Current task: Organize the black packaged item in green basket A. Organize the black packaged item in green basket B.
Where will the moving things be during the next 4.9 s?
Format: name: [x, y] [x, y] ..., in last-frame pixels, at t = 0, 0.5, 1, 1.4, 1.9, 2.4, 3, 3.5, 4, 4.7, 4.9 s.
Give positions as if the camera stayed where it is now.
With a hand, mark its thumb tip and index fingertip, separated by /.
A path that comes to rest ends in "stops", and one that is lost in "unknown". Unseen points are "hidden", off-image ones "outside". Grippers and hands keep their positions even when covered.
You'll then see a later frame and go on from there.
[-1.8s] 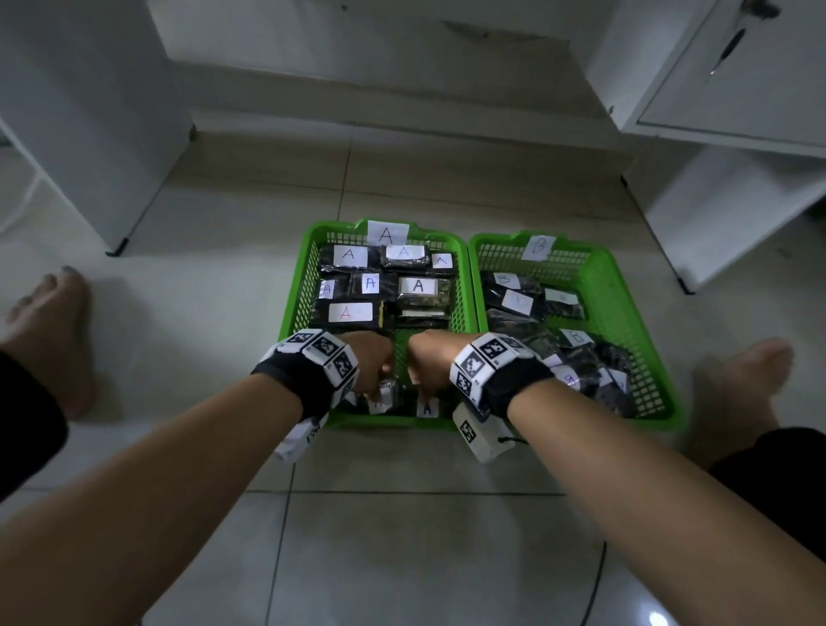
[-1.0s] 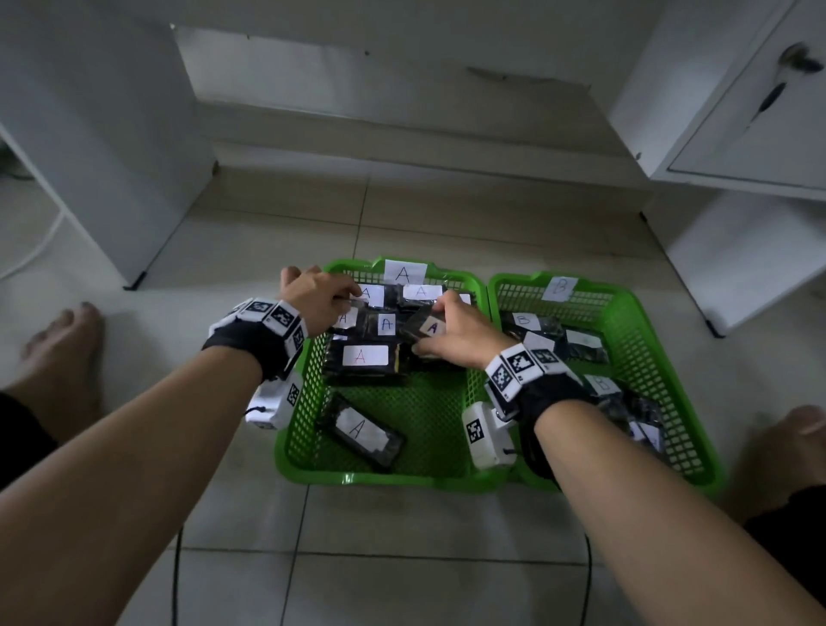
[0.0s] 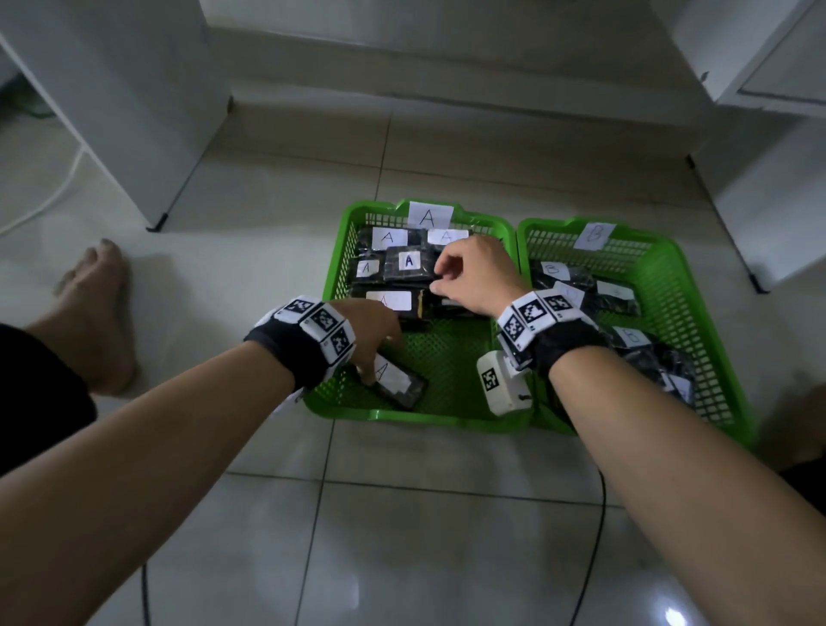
small black packet with bold A label: [410, 263] [410, 263] [410, 263] [418, 262] [411, 261] [414, 261] [386, 226] [383, 236] stops
long black packet labeled A: [391, 377] [393, 366] [414, 288] [480, 263] [466, 264] [476, 247] [464, 260] [453, 273] stops
left hand: [371, 383]/[398, 349] [390, 364]/[386, 352] [392, 278]/[390, 273] [406, 273]/[428, 269] [396, 271]/[412, 266] [410, 275]/[415, 237] [382, 236]/[386, 208] [367, 233]/[383, 231] [389, 231]/[400, 225] [543, 283]/[541, 277] [559, 275]/[557, 269]
right hand: [435, 288]/[439, 280] [454, 328]/[450, 301] [428, 316]/[433, 271] [491, 285]/[501, 244] [493, 286]/[493, 253] [496, 277]/[506, 243] [484, 281]/[489, 251] [478, 290]/[479, 263] [481, 274]/[487, 234] [597, 271]/[609, 281] [597, 267]/[612, 274]

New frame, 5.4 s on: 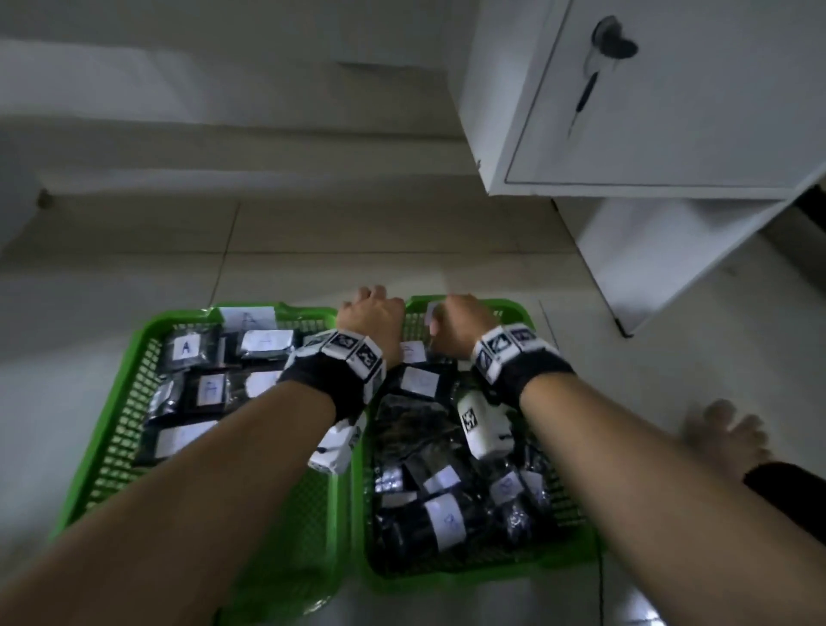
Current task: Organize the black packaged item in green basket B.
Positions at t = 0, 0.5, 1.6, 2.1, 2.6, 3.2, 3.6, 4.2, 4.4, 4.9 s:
flat black packet with faint B label: [418, 382] [418, 382] [418, 382] [418, 382] [413, 386] [448, 365] [411, 363] [399, 336] stops
small black packet with white label: hidden [470, 367] [446, 358] [462, 375] [463, 382] [464, 392] [464, 392] hidden hidden hidden
short black packet labeled B: hidden [485, 422] [485, 422] [485, 422] [485, 422] [485, 422] [477, 423] [473, 405] [477, 401] [453, 365]
left hand: [389, 346]/[393, 319] [366, 377]/[374, 353] [355, 364]/[380, 320] [356, 369]/[380, 334] [356, 364]/[382, 339] [436, 373]/[442, 342] [395, 360]/[398, 345] [382, 341]/[380, 334] stops
right hand: [435, 338]/[445, 344] [467, 399]/[476, 361] [442, 369]/[451, 366] [470, 388]/[473, 374] [437, 397]/[449, 382] [477, 361]/[471, 344] [498, 435]/[493, 411] [463, 397]/[473, 396] [467, 392]/[482, 400] [445, 351]/[449, 369]

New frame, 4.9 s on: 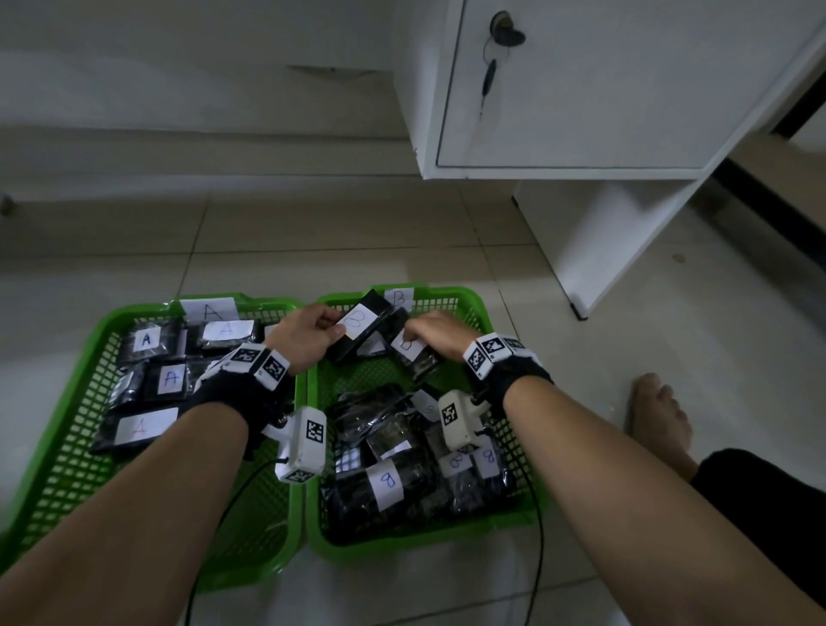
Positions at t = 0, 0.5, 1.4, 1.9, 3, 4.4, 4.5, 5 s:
flat black packet with faint B label: [359, 323] [359, 325] [359, 326] [361, 320] [361, 328] [388, 373] [381, 368] [381, 368]
short black packet labeled B: [410, 348] [437, 322] [427, 331] hidden [425, 348] stops
glossy black packet labeled B: hidden hidden hidden [387, 369] [379, 387] [474, 335] [468, 340] [468, 346]
left hand: [341, 327]/[341, 321] [340, 329]/[341, 322] [343, 328]/[343, 322] [344, 325]/[349, 323] [362, 329]/[356, 343] [378, 373]/[373, 369] [378, 369]/[379, 364] [368, 395]/[360, 401]
right hand: [401, 334]/[405, 351] [448, 317]/[448, 321] [458, 324]/[452, 318] [413, 378]/[414, 369] [444, 347]/[441, 338] [471, 342]/[469, 345] [462, 349]/[467, 346] [452, 356]/[468, 347]

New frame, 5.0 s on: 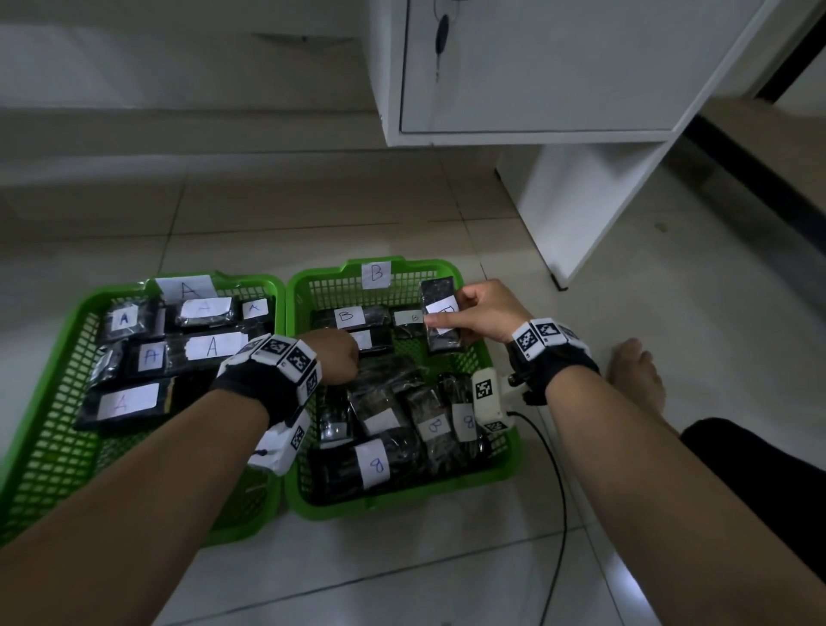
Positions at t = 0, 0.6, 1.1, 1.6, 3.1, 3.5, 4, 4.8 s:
glossy black packet labeled B: [441, 314] [443, 308] [442, 308] [434, 317] [346, 371] stops
black B packet with loose wrapper tip: [383, 373] [391, 376] [366, 370] [302, 271] [356, 264] [304, 245] [315, 247] [355, 314]
wide black packet labeled B: hidden hidden hidden [312, 305] [339, 311] [439, 285] [425, 303] [413, 359]
left hand: [346, 366]/[340, 373] [381, 379]/[371, 360] [360, 363]/[358, 356] [285, 287]/[311, 291] [333, 266]/[344, 272] [286, 259]/[304, 260] [326, 253]/[331, 266] [366, 308]/[352, 335]
right hand: [426, 325]/[445, 317] [444, 305]/[448, 309] [442, 305]/[445, 308] [435, 316]/[445, 310] [360, 295]/[369, 262] [437, 249]/[408, 273] [434, 275]/[421, 275] [432, 376]/[426, 349]

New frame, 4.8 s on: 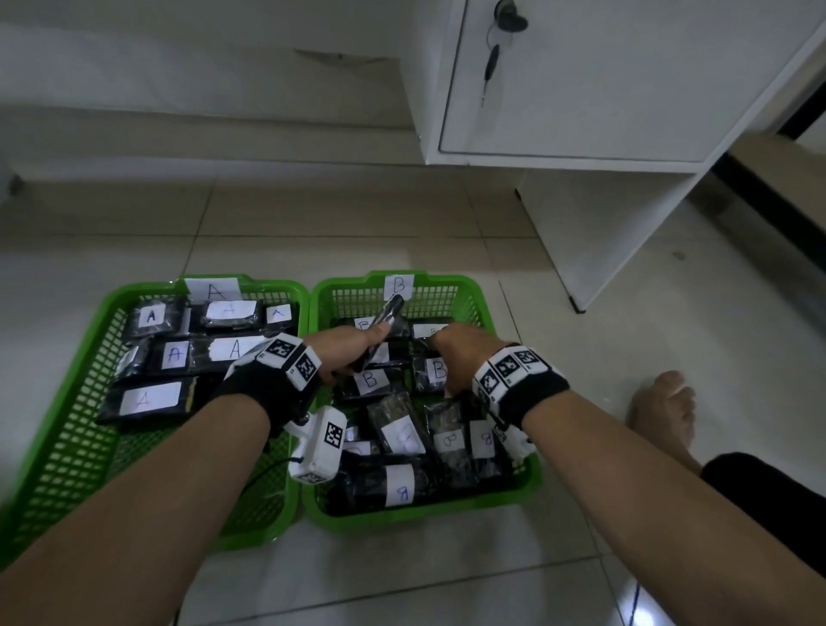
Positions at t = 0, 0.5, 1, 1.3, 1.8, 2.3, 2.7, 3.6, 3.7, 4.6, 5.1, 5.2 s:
black B packet with loose wrapper tip: [379, 325] [397, 333] [397, 340] [395, 334] [388, 289] [427, 277] [425, 323] stops
dark packet with large white label: [399, 427] [399, 427] [399, 427] [399, 427] [399, 427] [399, 427] [399, 427] [399, 426] [398, 423] [361, 311] [372, 319] [370, 323]
slim grey-black packet labeled B: [449, 439] [449, 439] [449, 439] [449, 439] [449, 439] [449, 439] [449, 439] [448, 435] [450, 436] [480, 337] [431, 324] [428, 325]
left hand: [391, 320]/[372, 346] [407, 328]/[394, 375] [411, 346]/[385, 369] [388, 370]/[389, 313] [372, 289]/[387, 311] [381, 322]/[394, 318] [367, 381]/[370, 381] [400, 424]/[385, 411] [395, 412]/[384, 407] [347, 337]/[351, 288] [354, 333]/[344, 294] [349, 334]/[342, 295]
right hand: [451, 391]/[445, 364] [435, 397]/[439, 374] [443, 384]/[440, 360] [428, 347]/[411, 304] [400, 311]/[412, 286] [428, 311]/[429, 278] [444, 332]/[432, 319] [446, 445]/[443, 411] [447, 444]/[451, 421] [455, 324]/[462, 320] [425, 345]/[440, 317] [424, 348]/[437, 316]

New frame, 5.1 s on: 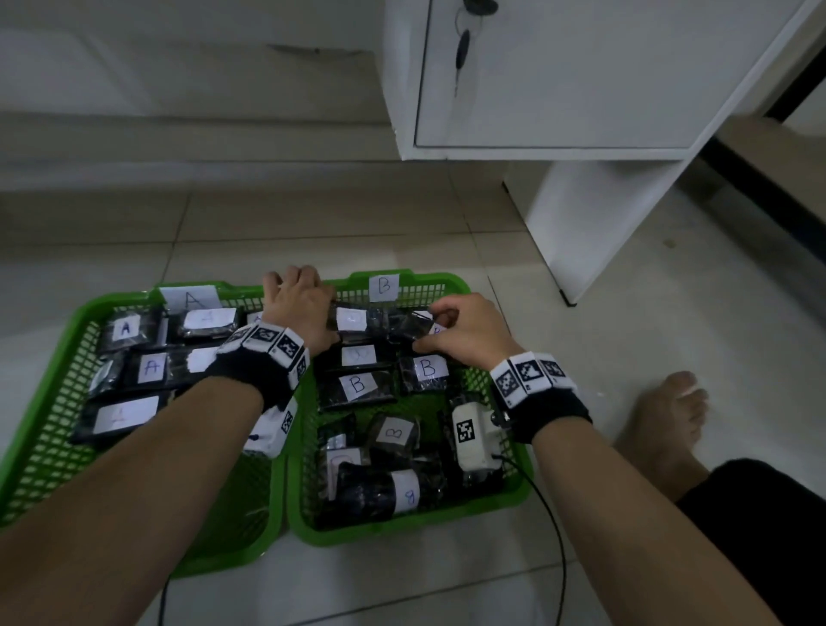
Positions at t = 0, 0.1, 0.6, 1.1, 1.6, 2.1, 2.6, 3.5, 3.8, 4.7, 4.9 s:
slim grey-black packet labeled B: [417, 325] [414, 326] [378, 356] [345, 359] [350, 363] [350, 363] hidden hidden hidden hidden hidden
squarish shiny black packet labeled B: [394, 434] [394, 434] [394, 434] [394, 434] [397, 431] [389, 404] [355, 341] [360, 337] [355, 333] [381, 336] [379, 338]
narrow black packet with blue B label: hidden hidden hidden hidden hidden [449, 435] [444, 396] [436, 330] [415, 354] [427, 363] hidden
left hand: [339, 337]/[327, 297] [334, 338]/[325, 298] [316, 343]/[341, 338] [314, 357]/[341, 350] [401, 453]/[410, 421] [383, 413]/[393, 399] [332, 341]/[345, 330] [341, 366]/[338, 357] [349, 371]/[331, 353] [381, 383]/[380, 312] [380, 381]/[377, 315]
right hand: [411, 347]/[426, 317] [410, 350]/[423, 317] [377, 376]/[376, 348] [350, 362]/[344, 332] [461, 430]/[444, 414] [442, 423]/[451, 404] [417, 359]/[423, 362] [440, 347]/[429, 305] [444, 362]/[426, 343] [401, 347]/[399, 320] [418, 347]/[413, 329]

